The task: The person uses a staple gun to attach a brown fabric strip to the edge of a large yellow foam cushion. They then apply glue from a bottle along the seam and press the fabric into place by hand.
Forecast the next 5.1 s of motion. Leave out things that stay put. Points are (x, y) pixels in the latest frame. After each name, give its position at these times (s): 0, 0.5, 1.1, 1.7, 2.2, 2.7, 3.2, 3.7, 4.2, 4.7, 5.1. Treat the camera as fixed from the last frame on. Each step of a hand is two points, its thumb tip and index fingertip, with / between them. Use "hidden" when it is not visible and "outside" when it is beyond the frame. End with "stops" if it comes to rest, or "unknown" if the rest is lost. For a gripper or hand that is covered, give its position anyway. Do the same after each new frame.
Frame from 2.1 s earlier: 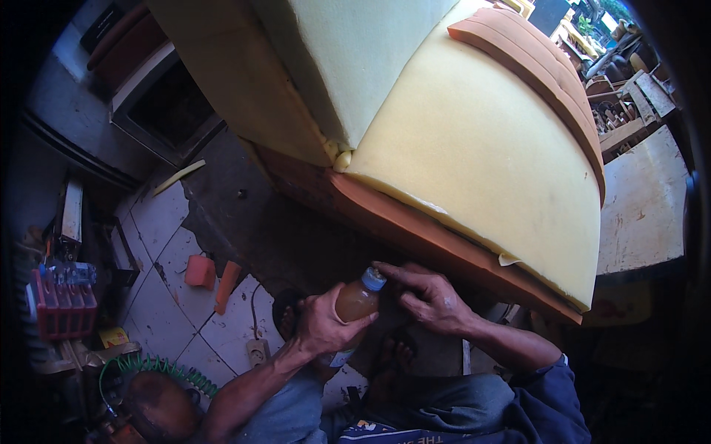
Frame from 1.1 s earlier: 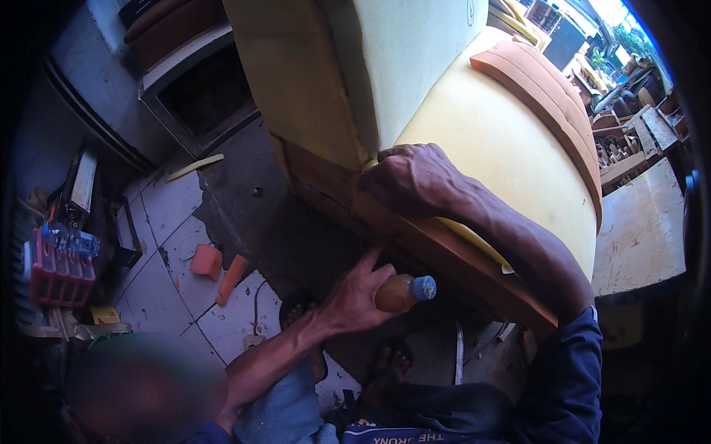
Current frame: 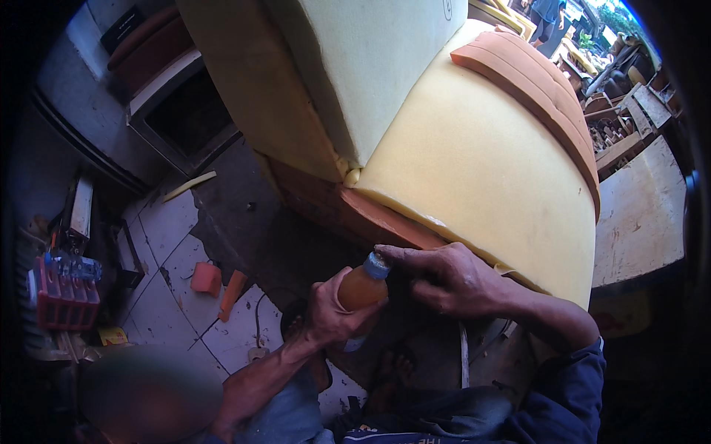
glue bottle with blue cap: (360, 292) (372, 295) (371, 300) (386, 301) (371, 301) (386, 302) (382, 308) (376, 301) (378, 292) (370, 296) (355, 294)
left hand: (385, 302)/(366, 284) (390, 308)/(374, 289) (389, 313)/(372, 296) (402, 316)/(388, 296) (393, 314)/(376, 300) (397, 316)/(386, 297) (385, 322)/(390, 300) (378, 313)/(380, 294) (385, 309)/(387, 288) (375, 310)/(377, 289) (363, 311)/(363, 291)
right hand: (423, 285)/(382, 249) (378, 197)/(372, 195) (421, 225)/(404, 216) (448, 261)/(426, 246) (408, 321)/(413, 266) (464, 331)/(477, 289) (423, 306)/(467, 273) (423, 313)/(442, 282) (390, 331)/(397, 290) (401, 301)/(436, 261) (378, 276)/(418, 237)

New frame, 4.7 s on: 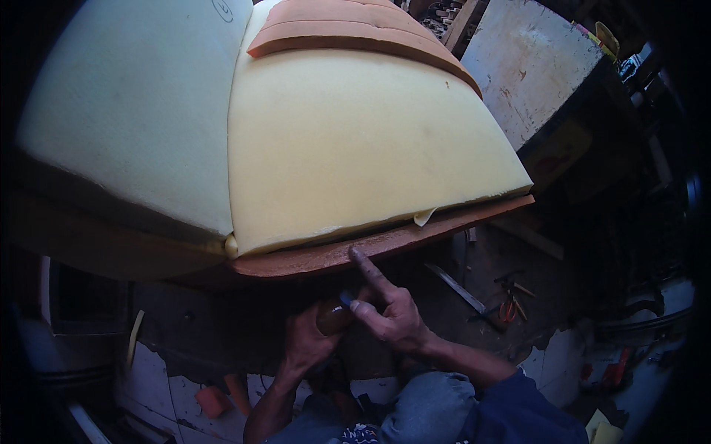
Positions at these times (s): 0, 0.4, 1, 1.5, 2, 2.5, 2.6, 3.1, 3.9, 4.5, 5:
glue bottle with blue cap: (333, 316) (321, 323) (354, 312) (373, 305) (382, 307) (379, 309) (378, 308) (377, 306) (366, 307) stops
left hand: (348, 324)/(335, 305) (340, 331)/(326, 315) (371, 321)/(358, 305) (390, 313)/(373, 299) (397, 318)/(380, 304) (397, 320)/(381, 300) (394, 318)/(379, 299) (393, 315)/(380, 300) (385, 318)/(368, 300) stops
right hand: (359, 308)/(360, 251) (323, 303)/(327, 245) (398, 312)/(385, 266) (450, 288)/(440, 246) (452, 265)/(455, 222) (411, 275)/(415, 228) (421, 285)/(421, 235) (424, 308)/(408, 264) (525, 216)/(526, 196) (489, 241)/(493, 206) (471, 248)/(480, 209)

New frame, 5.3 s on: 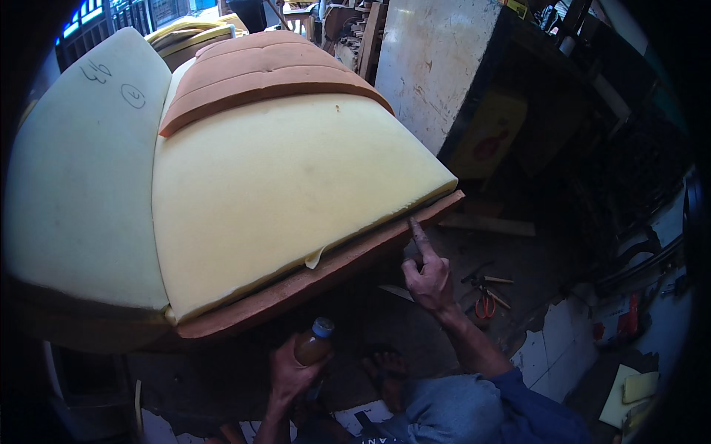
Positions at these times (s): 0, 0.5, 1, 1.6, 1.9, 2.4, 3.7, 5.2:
glue bottle with blue cap: (312, 347) (314, 345) (311, 346) (312, 347) (305, 350) (297, 350) (302, 353) (269, 357)
left hand: (332, 355)/(313, 339) (334, 352)/(316, 342) (330, 352)/(314, 342) (328, 355)/(312, 340) (323, 357)/(308, 342) (319, 357)/(305, 340) (315, 358)/(301, 345) (284, 360)/(269, 353)
right hand: (404, 266)/(408, 221) (346, 306)/(328, 267) (349, 337)/(322, 307) (345, 296)/(347, 251) (310, 328)/(299, 276) (299, 350)/(273, 304) (315, 331)/(303, 278) (294, 352)/(273, 321)

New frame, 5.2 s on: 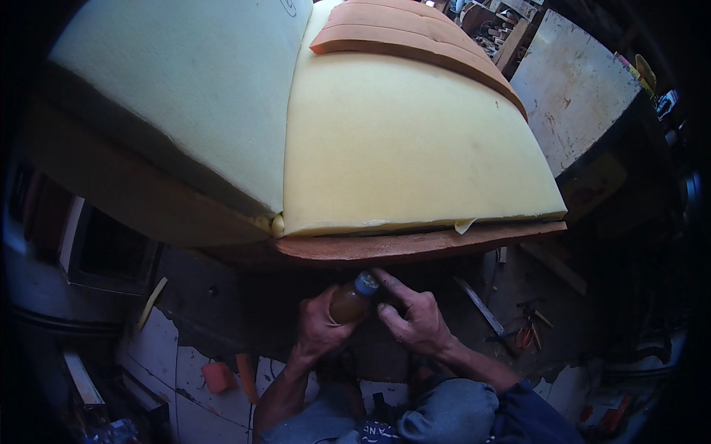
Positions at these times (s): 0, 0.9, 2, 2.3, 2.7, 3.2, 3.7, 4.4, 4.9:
glue bottle with blue cap: (350, 304) hidden (379, 299) (406, 304) (443, 308) (433, 320) (460, 311) (489, 275) (484, 277)
left hand: (366, 312)/(351, 300) (343, 315)/(330, 301) (399, 315)/(386, 299) (417, 322)/(407, 301) (448, 329)/(443, 304) (434, 335)/(433, 315) (457, 325)/(461, 305) (492, 290)/(489, 271) (487, 297)/(480, 278)
right hand: (386, 308)/(378, 269) (289, 303)/(288, 245) (446, 324)/(425, 289) (563, 255)/(560, 227) (546, 248)/(547, 220) (531, 252)/(551, 222) (548, 242)/(559, 222) (529, 299)/(530, 256) (550, 281)/(552, 250)

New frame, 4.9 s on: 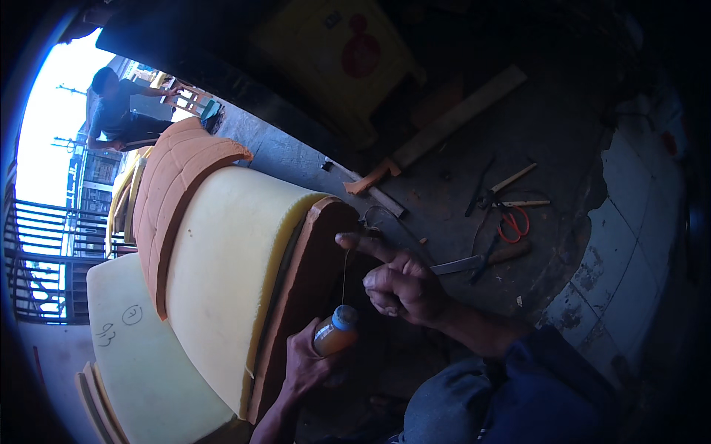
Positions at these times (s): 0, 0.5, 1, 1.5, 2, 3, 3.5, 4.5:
glue bottle with blue cap: (333, 335) (332, 330) (328, 332) (328, 334) (325, 335) (338, 324) stops
left hand: (352, 346)/(336, 333) (355, 335)/(337, 315) (352, 336)/(334, 325) (357, 334)/(335, 323) (352, 338)/(327, 326) (357, 326)/(338, 317) (363, 319)/(346, 309) (364, 324)/(344, 313)
right hand: (374, 283)/(344, 243) (370, 237)/(354, 221) (366, 243)/(349, 224) (337, 269)/(319, 210) (363, 248)/(352, 225) (379, 271)/(356, 232) (377, 293)/(348, 264) (346, 250)/(330, 209)

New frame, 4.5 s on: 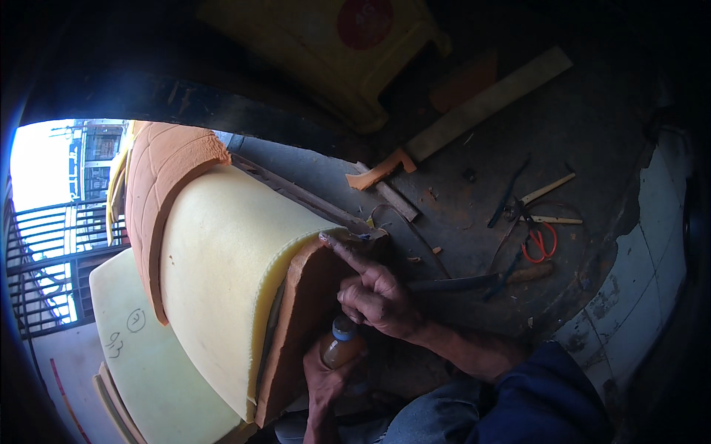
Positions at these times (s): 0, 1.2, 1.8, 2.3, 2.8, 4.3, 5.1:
glue bottle with blue cap: (341, 347) (339, 360) (342, 358) (342, 357) (344, 358) (347, 379) (368, 368)
left hand: (364, 352)/(344, 337) (365, 359)/(346, 344) (367, 361)/(346, 346) (366, 363)/(348, 350) (367, 366)/(348, 351) (370, 385)/(353, 373) (388, 374)/(370, 362)
right hand: (343, 296)/(325, 237) (332, 324)/(294, 277) (332, 312)/(306, 260) (361, 258)/(350, 231) (345, 284)/(331, 231) (347, 207)/(289, 236) (336, 213)/(309, 247)

